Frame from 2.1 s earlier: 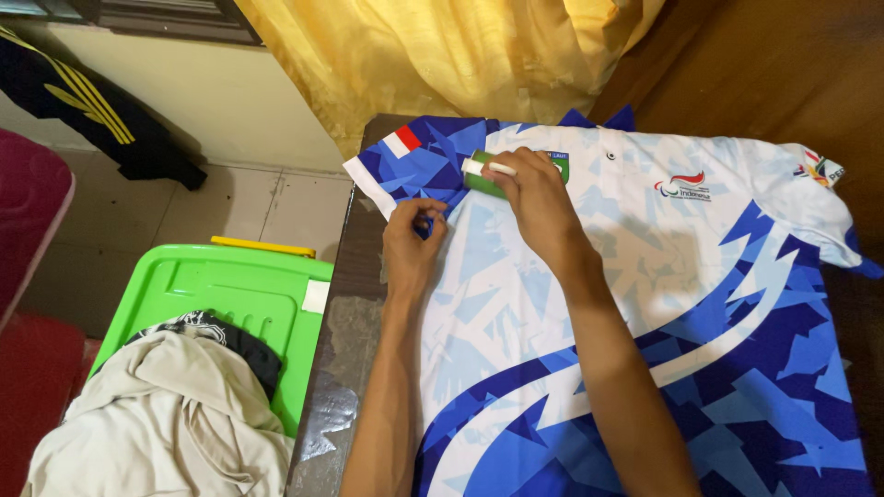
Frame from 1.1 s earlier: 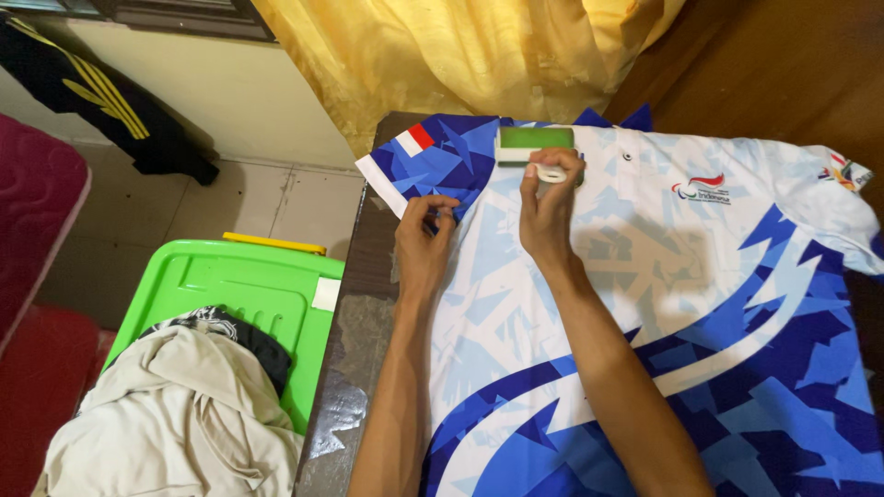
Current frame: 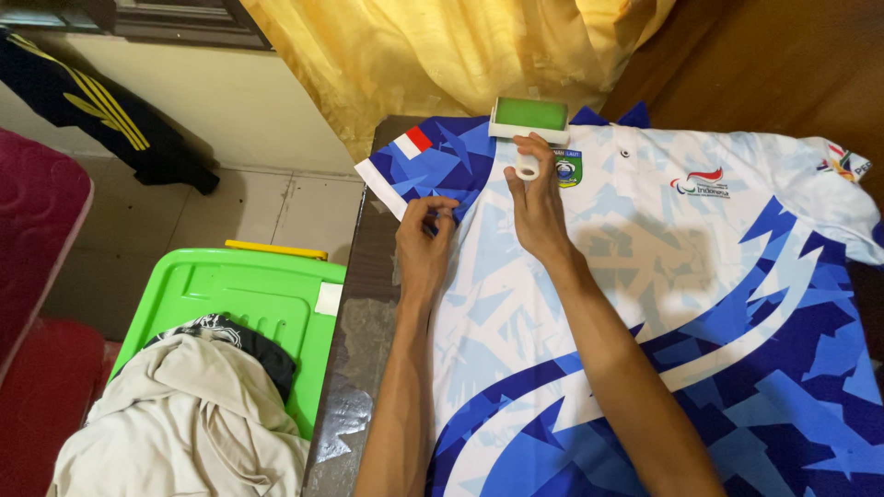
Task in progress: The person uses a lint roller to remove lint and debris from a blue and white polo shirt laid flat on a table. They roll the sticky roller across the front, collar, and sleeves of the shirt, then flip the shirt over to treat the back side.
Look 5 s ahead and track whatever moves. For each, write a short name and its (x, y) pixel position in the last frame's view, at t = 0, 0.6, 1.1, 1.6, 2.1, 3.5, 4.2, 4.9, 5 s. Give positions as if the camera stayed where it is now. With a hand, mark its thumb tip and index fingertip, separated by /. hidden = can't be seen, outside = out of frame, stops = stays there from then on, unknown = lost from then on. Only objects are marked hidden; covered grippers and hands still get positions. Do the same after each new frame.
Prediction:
green and white lint roller: (529, 128) (530, 137) (530, 131) (529, 135) (523, 127) (523, 128) (520, 140) (514, 157) (507, 177)
right hand: (508, 169)/(521, 148) (511, 169)/(524, 156) (514, 167)/(527, 156) (515, 164)/(525, 163) (495, 183)/(504, 162) (503, 179)/(502, 155) (498, 173)/(509, 156) (503, 168)/(513, 164) (507, 161)/(515, 167)

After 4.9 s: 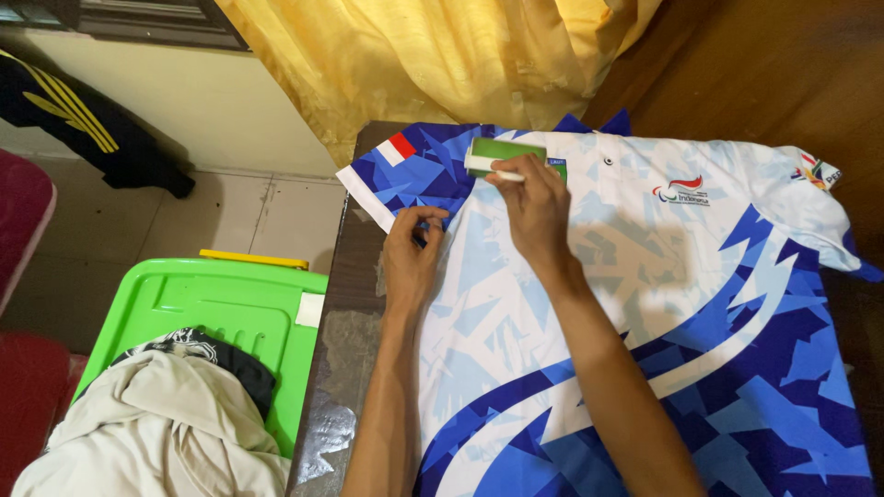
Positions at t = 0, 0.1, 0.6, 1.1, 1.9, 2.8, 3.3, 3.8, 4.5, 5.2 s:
green and white lint roller: (503, 162) (495, 182) (493, 243) (518, 151) (519, 153) (526, 141) (511, 182) (509, 205) (528, 213) (538, 169)
left hand: (440, 226)/(444, 214) (443, 225)/(445, 215) (435, 220)/(443, 213) (436, 220)/(443, 212) (433, 219)/(441, 214) (452, 239)/(448, 219) (448, 234)/(445, 218) (444, 229)/(441, 215) (443, 227)/(442, 216) (442, 221)/(441, 210)
right hand: (491, 173)/(501, 169) (496, 166)/(504, 172) (490, 192)/(488, 194) (521, 205)/(495, 170) (514, 193)/(499, 169) (513, 183)/(506, 162) (511, 169)/(507, 168) (507, 174)/(499, 180) (517, 173)/(519, 175) (550, 154)/(545, 146)

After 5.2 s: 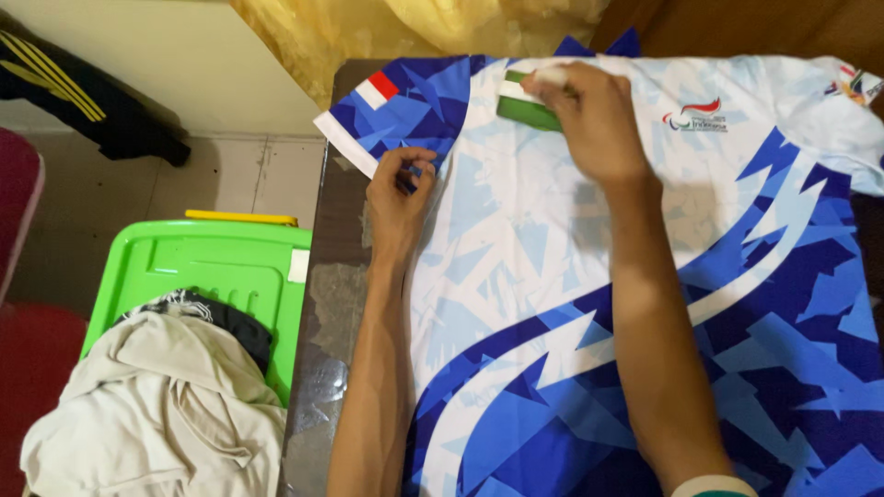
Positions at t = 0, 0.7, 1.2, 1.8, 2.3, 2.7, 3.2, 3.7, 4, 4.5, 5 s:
green and white lint roller: (530, 102) (788, 217) (847, 316) (831, 348) (809, 379) (803, 420) (812, 405) (696, 216) (535, 124) (477, 74) (465, 58)
blue and white polo shirt: (627, 272) (627, 272) (627, 272) (609, 278) (602, 282) (594, 300) (579, 352) stops
left hand: (432, 168)/(430, 156) (448, 187)/(445, 170) (431, 278)/(423, 241) (408, 374)/(427, 340) (386, 442)/(439, 388) (376, 439)/(426, 381) (424, 394)/(438, 340) (482, 239)/(493, 206) (442, 158)/(431, 123) (434, 140)/(414, 113) (442, 142)/(438, 124)
right hand: (542, 84)/(537, 75) (692, 233)/(654, 204) (751, 325)/(724, 292) (743, 379)/(720, 341) (735, 428)/(704, 380) (716, 466)/(692, 415) (833, 463)/(820, 425) (745, 248)/(727, 222) (556, 128)/(558, 122) (477, 100)/(487, 93) (459, 111)/(469, 94)

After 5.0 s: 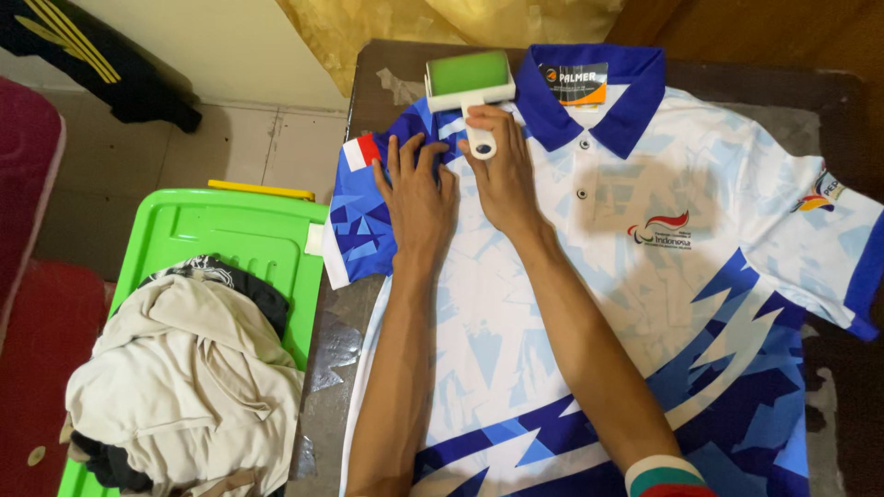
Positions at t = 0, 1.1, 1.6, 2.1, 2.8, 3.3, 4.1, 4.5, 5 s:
green and white lint roller: (470, 87) (502, 104) (499, 77) (489, 102) (541, 124) (560, 92) (543, 67) (546, 67) (536, 48)
left hand: (444, 169)/(441, 148) (444, 170)/(444, 148) (445, 171)/(444, 149) (445, 171)/(442, 157) (462, 180)/(461, 155) (493, 185)/(495, 156) (533, 166)/(532, 127) (537, 169)/(537, 137) (533, 170)/(535, 141)
right hand: (461, 144)/(472, 126) (479, 132)/(500, 123) (469, 138)/(488, 115) (485, 134)/(492, 127) (586, 101)/(582, 110) (563, 112)/(573, 109) (552, 75)/(561, 74) (562, 69)/(571, 70) (528, 97)/(541, 84)

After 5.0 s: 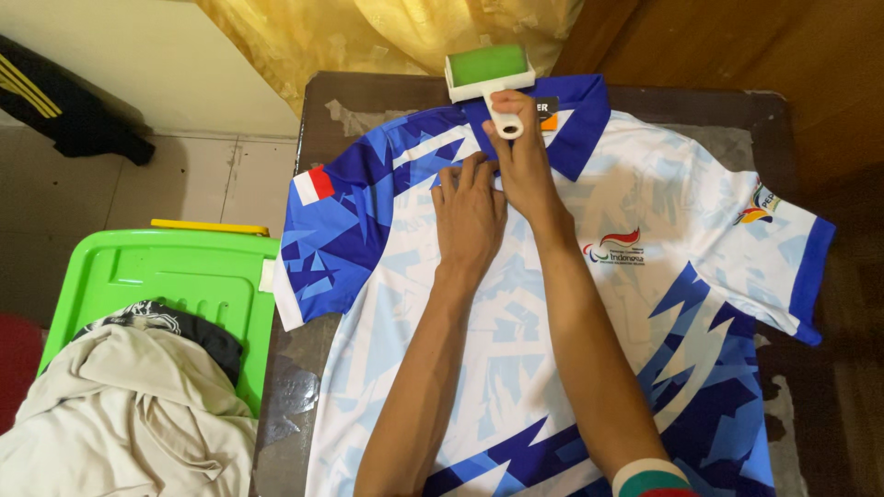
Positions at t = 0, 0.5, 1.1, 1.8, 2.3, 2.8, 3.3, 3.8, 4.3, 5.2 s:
green and white lint roller: (490, 76) (502, 107) (574, 135) (594, 75) (551, 95) (534, 90) (518, 84) (515, 76) (505, 104) (497, 77)
left hand: (495, 193)/(496, 165) (480, 187)/(475, 168) (498, 196)/(512, 147) (501, 199)/(519, 175) (501, 200)/(519, 176) (503, 201)/(521, 178) (503, 202)/(522, 176) (501, 198)/(516, 176) (501, 200)/(514, 177) (498, 200)/(504, 170)
right hand: (486, 123)/(497, 109) (522, 120)/(529, 112) (596, 103)/(582, 100) (599, 110)/(586, 90) (562, 93)/(566, 95) (568, 85)/(569, 88) (532, 90)/(536, 88) (517, 102)/(524, 93) (514, 98)/(523, 97) (496, 120)/(502, 107)

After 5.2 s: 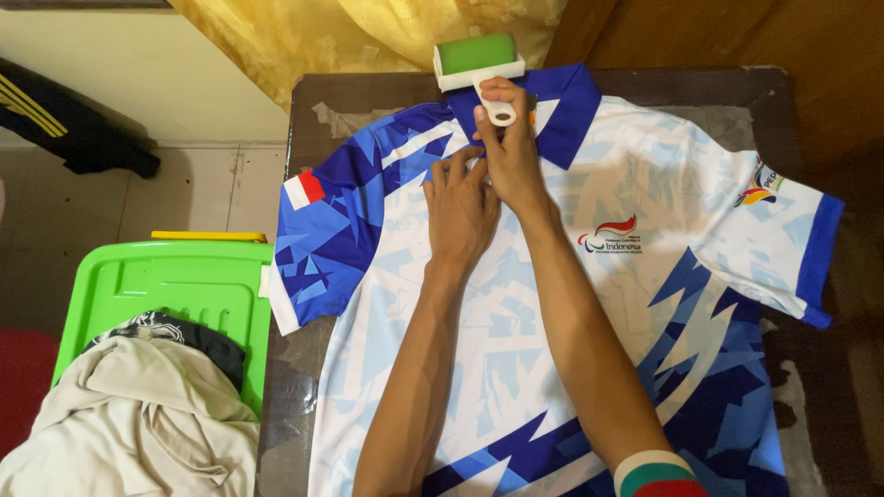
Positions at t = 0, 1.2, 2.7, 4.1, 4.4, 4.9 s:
green and white lint roller: (479, 68) (488, 81) (506, 99) (536, 84) (537, 87) (552, 76)
left hand: (488, 191)/(493, 161) (491, 188)/(494, 162) (483, 185)/(476, 141) (482, 186)/(487, 154) (483, 187)/(488, 155) (489, 190)/(481, 146)
right hand: (481, 111)/(487, 98) (500, 95)/(505, 97) (547, 73)/(544, 88) (550, 62)/(563, 68) (553, 61)/(566, 67) (579, 64)/(586, 63)

